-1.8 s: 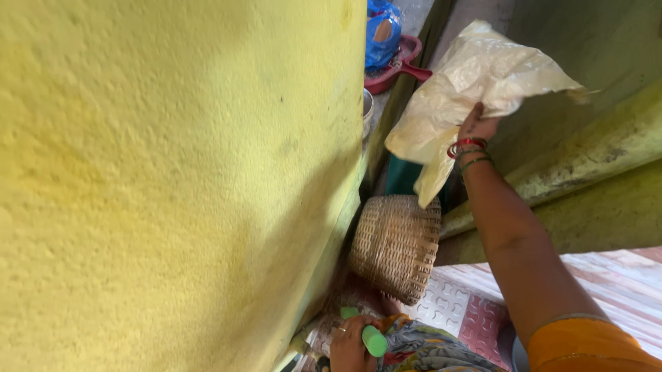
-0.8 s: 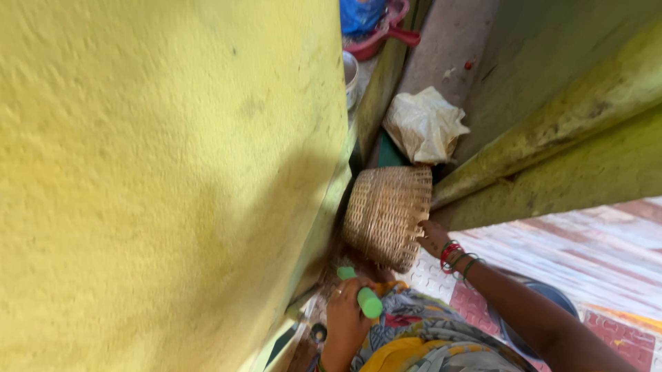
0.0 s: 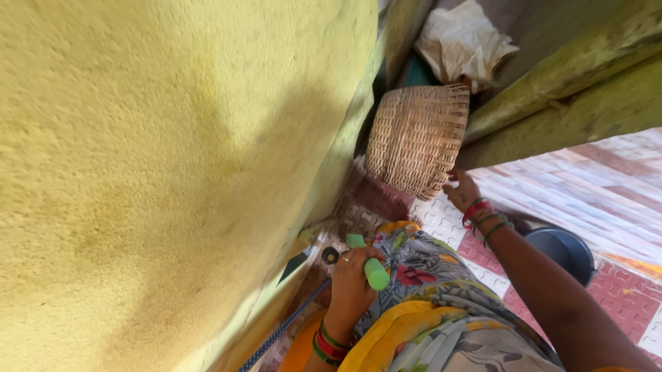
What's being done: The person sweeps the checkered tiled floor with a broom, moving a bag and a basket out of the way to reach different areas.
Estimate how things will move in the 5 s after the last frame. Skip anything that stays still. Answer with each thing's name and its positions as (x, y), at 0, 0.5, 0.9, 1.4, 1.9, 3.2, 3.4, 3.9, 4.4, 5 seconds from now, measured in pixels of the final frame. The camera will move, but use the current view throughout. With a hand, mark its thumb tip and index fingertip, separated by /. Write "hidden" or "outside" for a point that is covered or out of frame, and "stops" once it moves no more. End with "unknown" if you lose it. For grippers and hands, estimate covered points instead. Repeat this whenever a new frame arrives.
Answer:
green-handled broom: (361, 251) (367, 245) (391, 229) (404, 228) (422, 183) outside outside outside outside outside
left hand: (383, 267)/(378, 255) (385, 260)/(384, 247) (406, 244)/(403, 230) (408, 235)/(405, 215) (437, 192)/(419, 169) outside outside outside outside outside
right hand: (441, 185)/(447, 171) (438, 184)/(443, 166) (450, 178)/(455, 156) (458, 172)/(462, 144) (465, 164)/(477, 126) outside outside outside outside outside

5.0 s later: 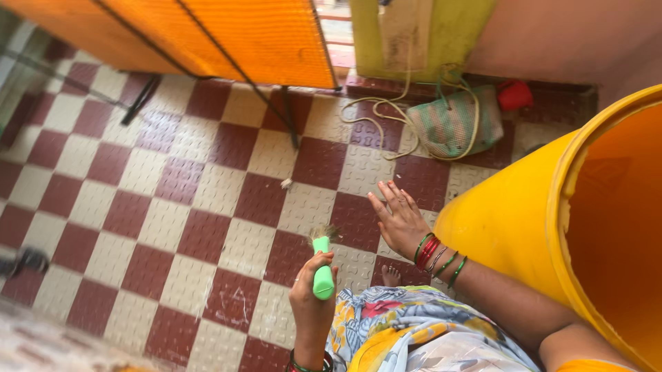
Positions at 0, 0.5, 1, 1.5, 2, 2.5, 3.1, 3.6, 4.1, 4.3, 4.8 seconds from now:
green-handled broom: (322, 253) (337, 140) (357, 18) (382, 20) outside outside (386, 10) (399, 1) outside (400, 21) (413, 91)
beige rope: (385, 119) (385, 119) (385, 119) (385, 119) outside (429, 3) outside outside (459, 103) (453, 69) (408, 121)
small flat beige bag: (405, 36) (405, 36) (405, 36) (405, 36) (421, 55) (407, 103) (414, 97) (429, 106) (400, 75) (402, 56) (410, 38)
left hand: (336, 268)/(327, 258) (341, 146)/(338, 132) (358, 34)/(357, 19) (356, 12)/(353, 2) outside outside (403, 13)/outside (416, 4)/outside outside (405, 41)/(435, 29) (400, 104)/(408, 106)
right hand: (382, 223)/(371, 193) (400, 166)/(403, 133) (417, 67)/(429, 36) outside outside (420, 6)/(424, 9) outside outside (492, 166)/(486, 166) (469, 148)/(483, 137) (451, 241)/(464, 236)

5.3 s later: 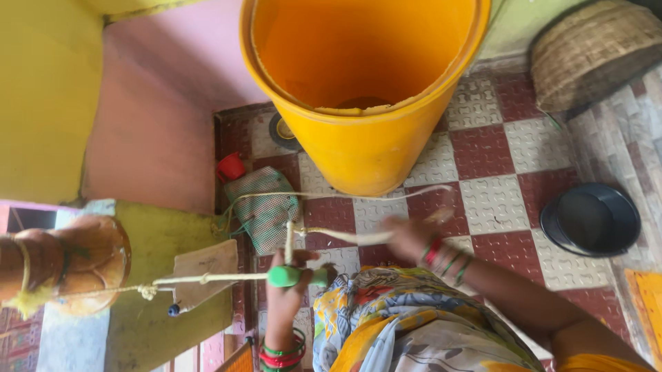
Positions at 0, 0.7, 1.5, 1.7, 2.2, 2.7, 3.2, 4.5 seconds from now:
green-handled broom: (302, 277) (267, 355) outside outside outside outside outside outside
beige rope: (293, 238) (252, 305) (281, 350) outside (270, 306) outside outside outside
green and pink mesh bag: (265, 209) (265, 209) (265, 209) (265, 209) (265, 209) (265, 209) (259, 252) (214, 273)
left hand: (309, 271)/(305, 258) outside/(231, 371) outside outside (282, 353)/(261, 334) outside outside outside
right hand: (389, 230)/(383, 225) (394, 193)/(389, 191) (333, 260)/(323, 258) (376, 232)/(378, 239) (285, 352)/(272, 343) (308, 308)/(305, 299) (277, 275)/(272, 270) (242, 305)/(234, 268)

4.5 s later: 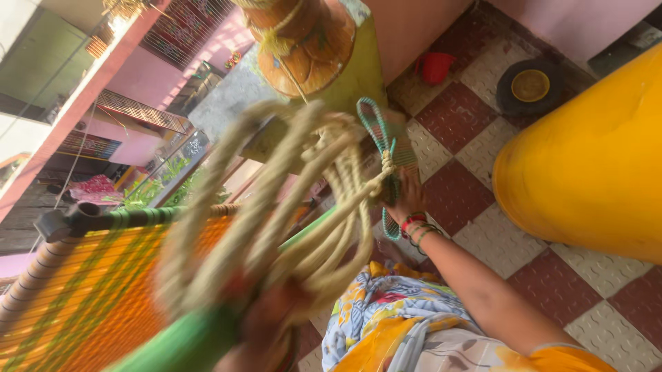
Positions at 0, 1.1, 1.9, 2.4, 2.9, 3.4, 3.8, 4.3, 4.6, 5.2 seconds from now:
green-handled broom: (279, 258) (246, 188) (297, 262) (326, 253) (313, 234) (284, 240) (307, 321) outside outside outside
beige rope: (284, 207) (280, 151) (275, 220) (293, 219) (289, 207) (283, 174) (252, 156) hidden hidden hidden
green and pink mesh bag: (391, 160) (421, 123) (277, 95) (177, 98) (205, 109) (208, 123) (208, 123) hidden hidden hidden
left hand: (289, 256)/(253, 227) (277, 173)/(264, 164) (305, 242)/(287, 240) (330, 235)/(311, 235) (323, 223)/(302, 217) (289, 217)/(253, 212) (300, 308)/(278, 315) outside outside outside
right hand: (379, 202)/(402, 170) (494, 32)/(462, 65) (197, 21)/(230, 29) (173, 116)/(173, 113) (285, 149)/(257, 157) (280, 173)/(256, 177) (246, 201)/(201, 188) (375, 355)/outside outside outside

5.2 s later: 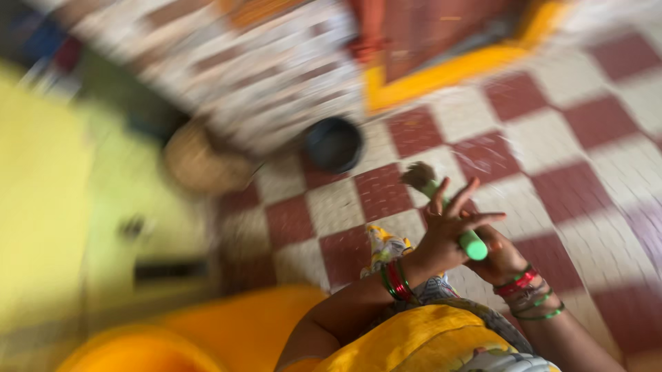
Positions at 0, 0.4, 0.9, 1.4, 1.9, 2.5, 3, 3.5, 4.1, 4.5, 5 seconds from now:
green-handled broom: (445, 205) (384, 213) (275, 201) (202, 203) (177, 202) (144, 196) (140, 185) (129, 185) (157, 185) (146, 187) (122, 191)
left hand: (498, 246)/(501, 215) (388, 237)/(363, 215) (232, 257)/(206, 257) (122, 276)/(99, 274) (53, 277)/(33, 277) (37, 201)/(24, 191) (21, 179)/(14, 167) (36, 167)/(17, 153) (45, 182)/(29, 168) (48, 190)/(35, 176) (50, 188)/(40, 174)
right hand: (470, 216)/(442, 209) (392, 199)/(390, 204) (298, 200)/(294, 199) (239, 209)/(235, 213) (189, 208)/(188, 210) (155, 198)/(158, 201) (142, 195)/(145, 192) (134, 190)/(137, 188) (156, 191)/(160, 190) (157, 194)/(161, 192) (138, 189)/(141, 188)

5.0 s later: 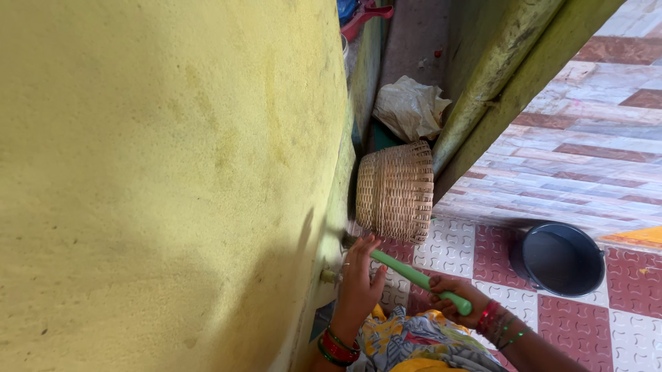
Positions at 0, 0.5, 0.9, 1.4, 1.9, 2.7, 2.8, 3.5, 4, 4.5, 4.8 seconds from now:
green-handled broom: (401, 269) (400, 258) (397, 252) (428, 199) (417, 143) (442, 49) (442, 64) (427, 110) (454, 176) (513, 222) (542, 228)
cream plastic bag: (411, 109) (411, 109) (411, 109) (411, 109) (411, 109) (416, 49) (419, 74) stops
left hand: (382, 268)/(377, 242) (380, 257)/(376, 232) (378, 247)/(376, 224) (378, 236)/(374, 213) (368, 230)/(362, 209) (367, 163)/(361, 146) (368, 161)/(362, 145) (390, 171)/(388, 151) (396, 223)/(396, 199) (405, 244)/(410, 219) (407, 252)/(412, 228)
right hand: (436, 287)/(437, 285) (423, 277)/(426, 275) (419, 269)/(420, 268) (489, 220)/(480, 222) (438, 166)/(440, 161) (461, 81)/(460, 76) (464, 92)/(462, 87) (458, 140)/(456, 137) (505, 211)/(498, 213) (585, 260)/(580, 273) outside/(647, 312)

